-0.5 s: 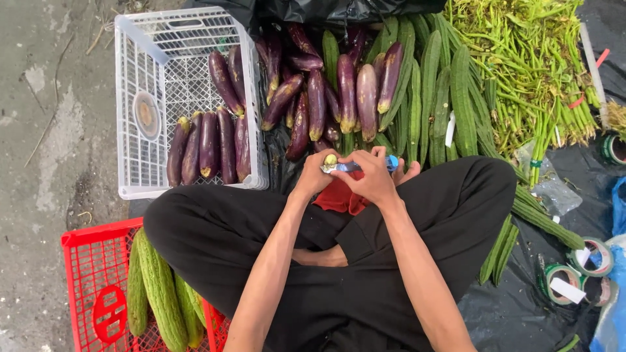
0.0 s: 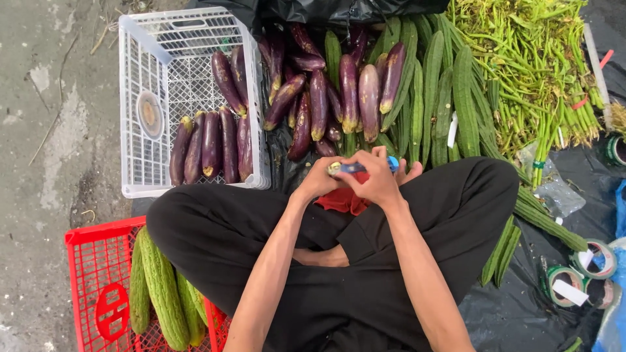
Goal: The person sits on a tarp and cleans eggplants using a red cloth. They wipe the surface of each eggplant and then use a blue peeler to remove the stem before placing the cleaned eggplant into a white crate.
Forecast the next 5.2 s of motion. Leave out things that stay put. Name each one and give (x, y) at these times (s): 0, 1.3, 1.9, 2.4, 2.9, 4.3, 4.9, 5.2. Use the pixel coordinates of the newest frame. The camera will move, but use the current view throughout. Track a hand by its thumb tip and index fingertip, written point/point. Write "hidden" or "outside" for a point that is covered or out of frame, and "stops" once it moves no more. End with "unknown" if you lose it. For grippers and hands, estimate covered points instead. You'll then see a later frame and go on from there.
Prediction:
blue peeler: (363, 167) (365, 165) (381, 155) (371, 165) (379, 161) (375, 164) (380, 166) (373, 167)
left hand: (350, 184)/(348, 171) (341, 173)/(332, 163) (344, 172)/(336, 164) (341, 173)/(335, 162) (340, 164)/(329, 156) (337, 143)/(349, 168) (333, 143)/(338, 172) (329, 146)/(337, 177)
right hand: (337, 175)/(347, 165) (337, 170)/(349, 164) (354, 148)/(366, 147) (340, 164)/(354, 161) (351, 154)/(364, 152) (345, 167)/(359, 159) (356, 162)/(365, 158) (346, 170)/(355, 166)

